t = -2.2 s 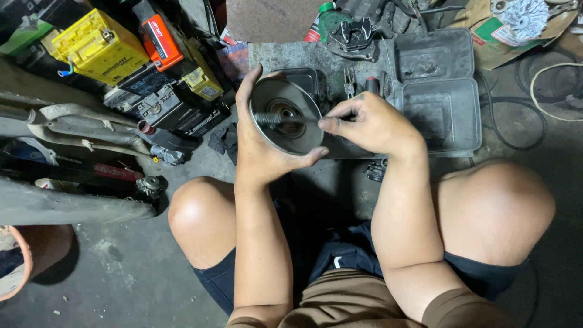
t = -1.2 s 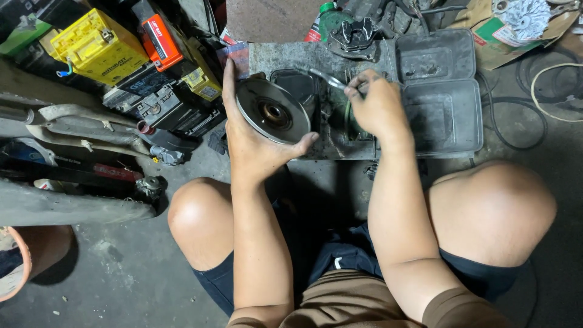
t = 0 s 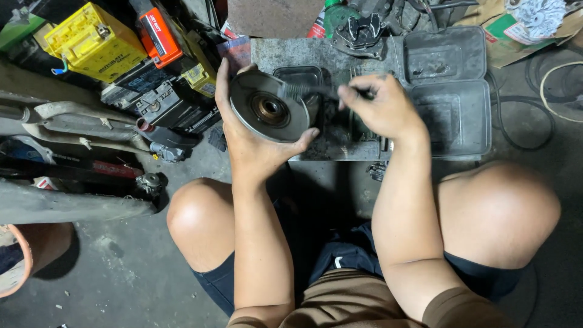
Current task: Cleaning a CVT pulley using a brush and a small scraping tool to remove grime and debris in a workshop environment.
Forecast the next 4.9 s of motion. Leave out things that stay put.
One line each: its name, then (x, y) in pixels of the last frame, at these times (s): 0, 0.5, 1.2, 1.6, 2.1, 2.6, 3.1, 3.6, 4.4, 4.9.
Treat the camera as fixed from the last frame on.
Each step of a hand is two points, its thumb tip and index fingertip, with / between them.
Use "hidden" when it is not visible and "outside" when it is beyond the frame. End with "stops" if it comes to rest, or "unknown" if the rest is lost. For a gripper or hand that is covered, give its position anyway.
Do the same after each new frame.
round metal CVT pulley: (270, 107) (275, 108) (278, 110) (287, 114) (291, 118) (278, 109) (272, 104) (271, 105) (268, 104) (262, 103)
green-handled toothbrush: (328, 92) (329, 128) (304, 119) (313, 93) (310, 94) (323, 97) (328, 107) (330, 90) (326, 80) (320, 115)
left hand: (312, 129)/(225, 66) (324, 140)/(232, 67) (322, 140)/(238, 66) (327, 151)/(251, 64) (328, 155)/(260, 65) (313, 139)/(241, 65) (309, 128)/(235, 66) (311, 130)/(234, 66) (309, 128)/(226, 67) (305, 122)/(219, 66)
right hand: (339, 93)/(344, 106) (334, 126)/(340, 135) (314, 122)/(321, 120) (319, 96)/(331, 105) (319, 98)/(326, 97) (328, 100)/(335, 109) (335, 109)/(343, 116) (349, 98)/(348, 95) (337, 82)/(343, 91) (337, 117)/(340, 128)

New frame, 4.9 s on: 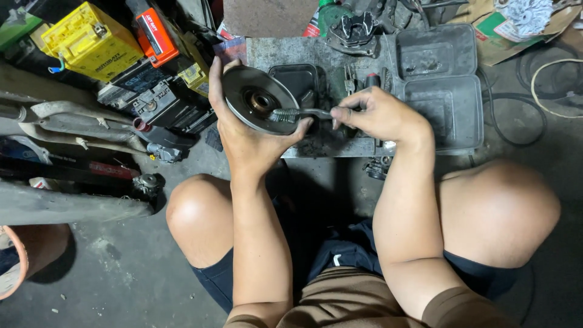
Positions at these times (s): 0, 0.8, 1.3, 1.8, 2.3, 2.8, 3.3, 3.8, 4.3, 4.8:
round metal CVT pulley: (261, 100) (264, 103) (265, 105) (274, 108) (282, 109) (275, 107) (268, 106) (270, 105) (270, 105) (275, 107)
green-handled toothbrush: (319, 113) (328, 117) (328, 115) (328, 98) (325, 88) (322, 95) (331, 95) (321, 89) (326, 78) (327, 107)
left hand: (304, 120)/(217, 63) (315, 130)/(220, 70) (314, 129)/(220, 67) (315, 135)/(231, 64) (321, 139)/(247, 59) (312, 134)/(233, 60) (306, 129)/(227, 63) (312, 131)/(230, 62) (313, 128)/(230, 63) (318, 136)/(239, 63)
right hand: (336, 115)/(339, 126) (347, 120)/(348, 126) (348, 118)/(346, 122) (342, 103)/(339, 105) (335, 92)/(335, 91) (332, 99)/(332, 94) (341, 97)/(342, 96) (336, 96)/(334, 90) (339, 85)/(339, 89) (337, 109)/(337, 115)

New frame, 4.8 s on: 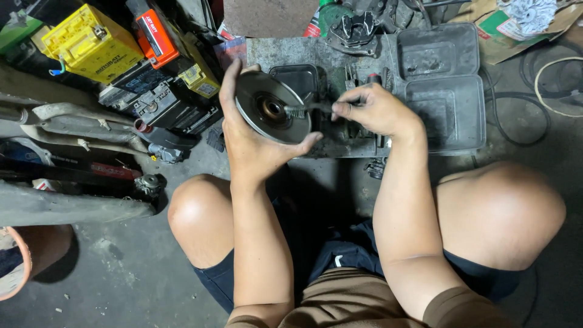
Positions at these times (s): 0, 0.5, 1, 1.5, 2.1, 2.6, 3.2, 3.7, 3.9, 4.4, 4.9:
green-handled toothbrush: (326, 108) (325, 101) (313, 109) (321, 97) (324, 95) (326, 107) (328, 102) (328, 103) (323, 92) (327, 92) (326, 95)
left hand: (316, 136)/(236, 64) (320, 142)/(245, 65) (318, 135)/(240, 64) (316, 137)/(237, 64) (319, 138)/(240, 64) (317, 139)/(239, 64) (316, 139)/(238, 64) (320, 143)/(243, 67) (322, 146)/(248, 67) (320, 144)/(243, 67) (319, 142)/(245, 64)
right hand: (335, 109)/(336, 115) (336, 106)/(334, 106) (324, 112)/(324, 108) (332, 102)/(333, 98) (335, 99)/(336, 98) (336, 111)/(335, 110) (340, 105)/(339, 104) (336, 107)/(338, 102) (334, 97)/(336, 92) stops

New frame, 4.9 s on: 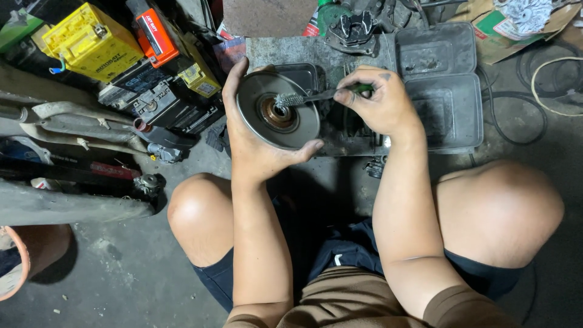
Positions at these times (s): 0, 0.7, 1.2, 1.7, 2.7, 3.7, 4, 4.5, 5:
round metal CVT pulley: (278, 110) (279, 112) (279, 112) (282, 115) (269, 103) (255, 101) (257, 101) (261, 102) (263, 104)
green-handled toothbrush: (326, 94) (328, 90) (324, 85) (322, 87) (323, 98) (318, 90) (324, 73) (315, 111) (323, 116)
left hand: (320, 140)/(245, 62) (319, 143)/(245, 64) (319, 144)/(246, 65) (322, 147)/(250, 63) (308, 124)/(231, 66) (301, 115)/(206, 67) (303, 115)/(210, 66) (306, 121)/(217, 68) (309, 124)/(219, 68)
right hand: (336, 98)/(340, 90) (335, 95)/(342, 84) (336, 89)/(340, 87) (333, 90)/(338, 87) (333, 104)/(338, 98) (336, 96)/(335, 91) (334, 81)/(344, 79) (330, 109)/(332, 114) (335, 117)/(339, 119)

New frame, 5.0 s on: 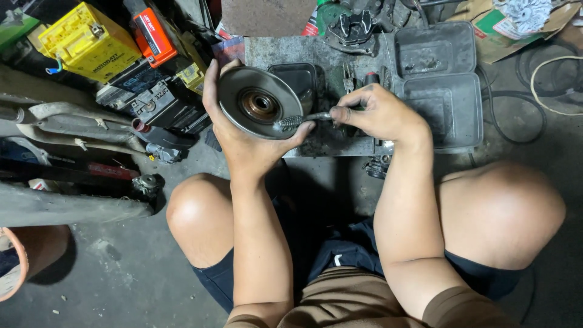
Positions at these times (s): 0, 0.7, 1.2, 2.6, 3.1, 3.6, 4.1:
round metal CVT pulley: (261, 103) (275, 109) (280, 110) (264, 102) (266, 104) (266, 103) (272, 108)
green-handled toothbrush: (322, 116) (321, 92) (313, 89) (319, 91) (322, 85) (317, 109) (324, 91)
left hand: (308, 123)/(216, 67) (316, 135)/(239, 64) (319, 142)/(247, 64) (307, 121)/(221, 65) (310, 123)/(223, 66) (309, 123)/(222, 66) (315, 132)/(234, 66)
right hand: (334, 116)/(337, 118) (329, 93)/(337, 101) (321, 91)/(326, 92) (335, 100)/(333, 92) (336, 93)/(333, 90) (329, 110)/(332, 118) (333, 94)/(339, 99)

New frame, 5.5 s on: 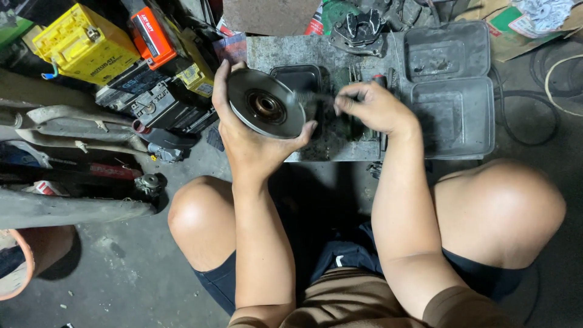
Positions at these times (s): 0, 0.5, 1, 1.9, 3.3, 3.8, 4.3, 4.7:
round metal CVT pulley: (266, 104) (272, 104) (273, 106) (282, 112) (268, 107) (264, 104) (277, 109) (283, 111)
green-handled toothbrush: (330, 98) (321, 89) (318, 78) (313, 113) (323, 97) (330, 96) (329, 96) (322, 87)
left hand: (306, 123)/(225, 68) (315, 128)/(231, 66) (317, 130)/(234, 65) (325, 141)/(248, 67) (308, 127)/(228, 68) (306, 120)/(221, 69) (314, 129)/(239, 71) (320, 138)/(252, 69)
right hand: (338, 103)/(340, 113) (337, 95)/(339, 90) (331, 85)/(338, 84) (323, 115)/(332, 115) (336, 103)/(344, 100) (341, 100)/(346, 110) (337, 102)/(348, 99) (331, 94)/(342, 91)

